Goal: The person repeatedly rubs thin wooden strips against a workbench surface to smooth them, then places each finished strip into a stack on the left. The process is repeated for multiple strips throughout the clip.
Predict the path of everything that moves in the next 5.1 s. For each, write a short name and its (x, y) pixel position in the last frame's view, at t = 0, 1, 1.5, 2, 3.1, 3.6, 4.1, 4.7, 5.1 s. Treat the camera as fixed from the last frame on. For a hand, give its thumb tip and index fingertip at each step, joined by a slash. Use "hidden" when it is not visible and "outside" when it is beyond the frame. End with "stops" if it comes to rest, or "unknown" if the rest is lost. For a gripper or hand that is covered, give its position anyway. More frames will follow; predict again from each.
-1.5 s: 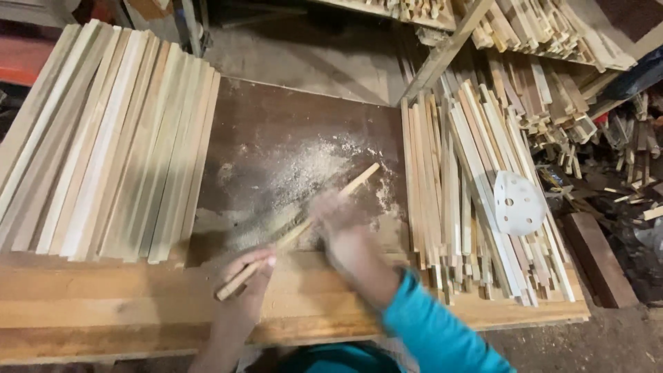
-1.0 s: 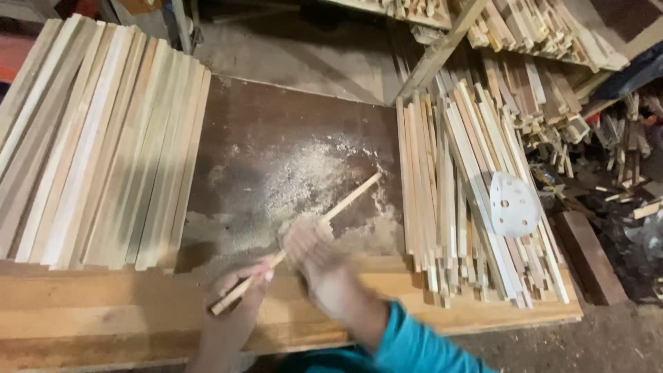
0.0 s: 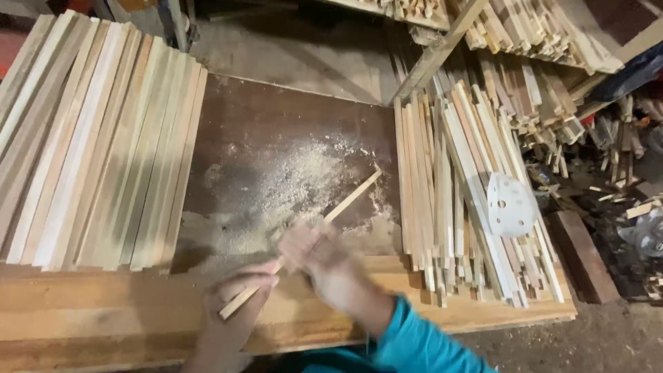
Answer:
thin wooden strip: (300, 245) (337, 214) (314, 250) (281, 246) (285, 251) (287, 249) (287, 246) (285, 241) (294, 246)
small piece of sandpaper: (296, 233) (383, 227) (356, 196) (311, 216) (367, 181) (366, 180) (366, 178) (358, 182) (369, 175)
left hand: (269, 286)/(276, 284) (316, 271)/(321, 268) (260, 276)/(279, 271) (256, 257)/(275, 263) (265, 267)/(272, 251) (270, 269)/(266, 263) (271, 268)/(268, 262) (264, 263)/(259, 255) (274, 273)/(274, 268)
right hand: (301, 239)/(302, 245) (387, 232)/(373, 219) (368, 214)/(345, 187) (316, 232)/(301, 211) (366, 199)/(353, 177) (372, 196)/(352, 174) (374, 195)/(353, 173) (358, 198)/(345, 175) (378, 198)/(354, 171)

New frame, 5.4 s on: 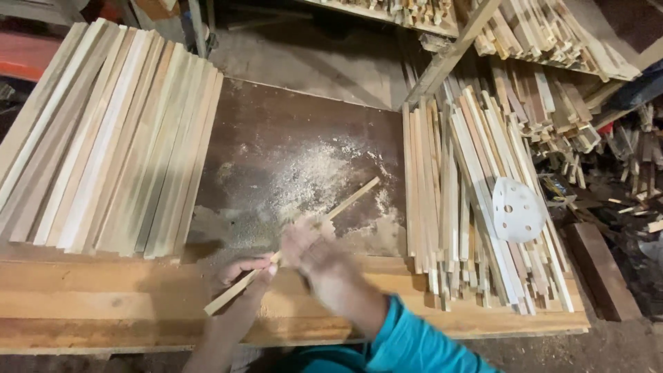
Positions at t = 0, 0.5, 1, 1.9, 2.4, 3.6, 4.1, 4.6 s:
thin wooden strip: (293, 246) (294, 241) (299, 238) (294, 238) (294, 241) (67, 132) (74, 128) (74, 128)
small piece of sandpaper: (296, 232) (315, 218) (305, 226) (323, 209) (311, 225) (95, 68) (362, 196) (478, 265)
left hand: (273, 267)/(272, 263) (275, 265)/(274, 260) (277, 268)/(275, 262) (272, 263)/(273, 256) (269, 274)/(272, 266) (26, 214)/(23, 211) (328, 226)/(329, 212) (403, 219)/(399, 199)
right hand: (304, 249)/(290, 230) (315, 231)/(302, 211) (311, 213)/(321, 228) (350, 219)/(330, 202) (320, 250)/(310, 223) (97, 74)/(121, 88) (364, 198)/(363, 217) (477, 272)/(469, 280)

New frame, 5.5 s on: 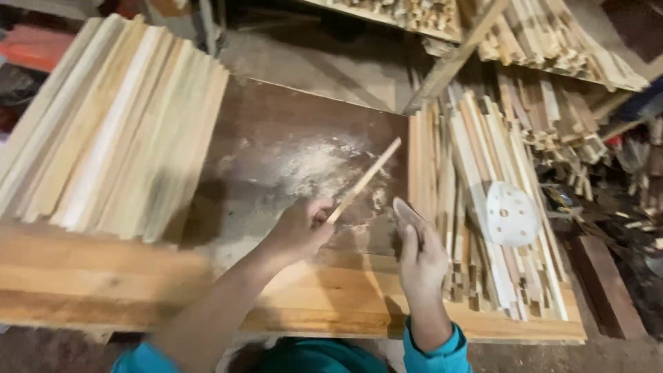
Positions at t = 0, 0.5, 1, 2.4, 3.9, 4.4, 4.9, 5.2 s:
thin wooden strip: (352, 195) (280, 224) (279, 227) (281, 230) (286, 227) (292, 230) stops
small piece of sandpaper: (406, 214) (362, 182) (359, 178) (365, 174) (361, 169) (371, 167) (368, 167) (334, 185)
left hand: (334, 225)/(339, 214) (240, 265)/(254, 237) (258, 241)/(267, 232) (264, 246)/(270, 233) (269, 249)/(267, 244) (278, 258)/(276, 244) (277, 254)/(275, 241) (272, 257)/(275, 247)
right hand: (408, 227)/(403, 211) (371, 201)/(355, 171) (356, 201)/(351, 174) (367, 195)/(355, 168) (372, 192)/(353, 164) (382, 191)/(362, 165) (361, 188)/(353, 166) (337, 195)/(335, 194)

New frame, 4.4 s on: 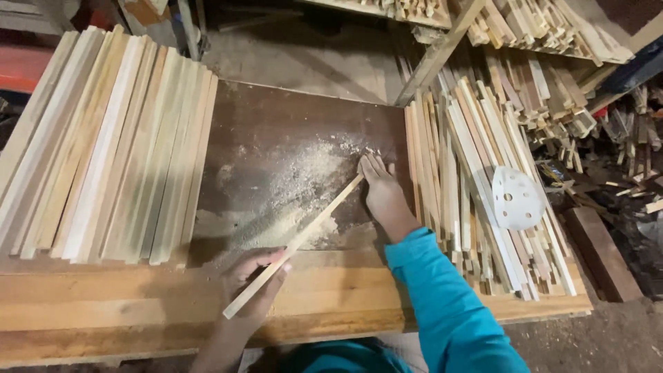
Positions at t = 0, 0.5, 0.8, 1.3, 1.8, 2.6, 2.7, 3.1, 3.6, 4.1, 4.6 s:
thin wooden strip: (298, 239) (298, 238) (297, 237) (299, 238) (300, 240) (305, 240) (308, 267) (292, 229) (284, 236) (289, 234) (298, 234)
small piece of sandpaper: (369, 165) (366, 165) (336, 188) (347, 187) (350, 182) (350, 224) (354, 200) (353, 185) (361, 180) (366, 175) (375, 171)
left hand: (286, 268)/(283, 255) (285, 265)/(282, 253) (280, 269)/(282, 258) (285, 272)/(278, 264) (284, 268)/(282, 256) (303, 253)/(308, 253) (311, 265)/(310, 246) (260, 268)/(278, 247) (241, 256)/(261, 258) (243, 257)/(264, 268) (261, 271)/(264, 256)
right hand: (382, 188)/(360, 163) (361, 187)/(351, 165) (339, 198)/(337, 197) (344, 197)/(344, 193) (350, 193)/(344, 191) (343, 228)/(348, 238) (360, 215)/(347, 197) (366, 203)/(346, 176) (368, 208)/(348, 175) (370, 197)/(353, 172) (380, 188)/(362, 169)

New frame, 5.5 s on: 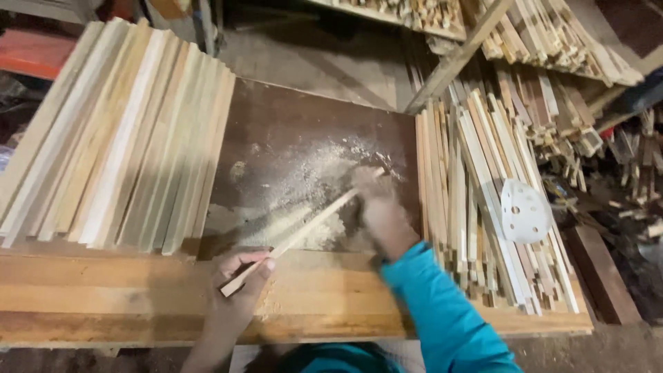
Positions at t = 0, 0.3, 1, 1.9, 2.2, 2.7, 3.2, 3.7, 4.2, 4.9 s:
thin wooden strip: (302, 232) (303, 232) (309, 228) (312, 232) (305, 227) (310, 238) (274, 208) (109, 137) (98, 141) hidden
small piece of sandpaper: (366, 180) (298, 228) (376, 172) (357, 194) (337, 205) (331, 217) (383, 143) (136, 59) (211, 104) (480, 250)
left hand: (269, 262)/(269, 259) (275, 270)/(276, 264) (275, 263)/(277, 256) (275, 268)/(275, 263) (267, 254)/(268, 255) (277, 281)/(278, 274) (242, 267)/(237, 254) (81, 198)/(71, 194) (114, 194)/(106, 191) (421, 224)/(418, 211)
right hand: (367, 193)/(349, 177) (311, 228)/(315, 233) (387, 192)/(365, 165) (362, 209)/(358, 204) (347, 225)/(335, 192) (344, 227)/(330, 208) (381, 151)/(374, 136) (138, 61)/(143, 59) (205, 110)/(204, 100) (478, 254)/(468, 263)

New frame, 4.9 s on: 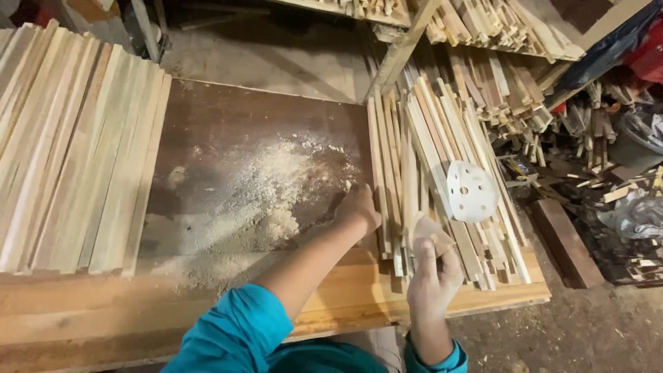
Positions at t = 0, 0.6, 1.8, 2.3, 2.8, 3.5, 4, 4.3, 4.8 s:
thin wooden strip: (377, 176) (362, 170) (249, 218) (247, 224) (236, 226) (249, 234) (248, 237) (242, 243) (232, 242)
small piece of sandpaper: (431, 236) (405, 227) (256, 209) (253, 214) (250, 217) (322, 180) (325, 180) (237, 225) (255, 223)
left hand: (379, 215)/(376, 202) (364, 207)/(352, 190) (208, 234)/(222, 235) (203, 245)/(217, 246) (190, 248)/(207, 255) (208, 267)/(211, 255) (208, 267)/(216, 256) (208, 272)/(211, 259) (209, 261)/(209, 254)
right hand: (428, 240)/(421, 250) (402, 232)/(404, 226) (266, 221)/(253, 196) (256, 199)/(258, 201) (270, 228)/(257, 199) (317, 202)/(310, 177) (332, 201)/(310, 173) (253, 241)/(244, 211) (267, 234)/(260, 207)

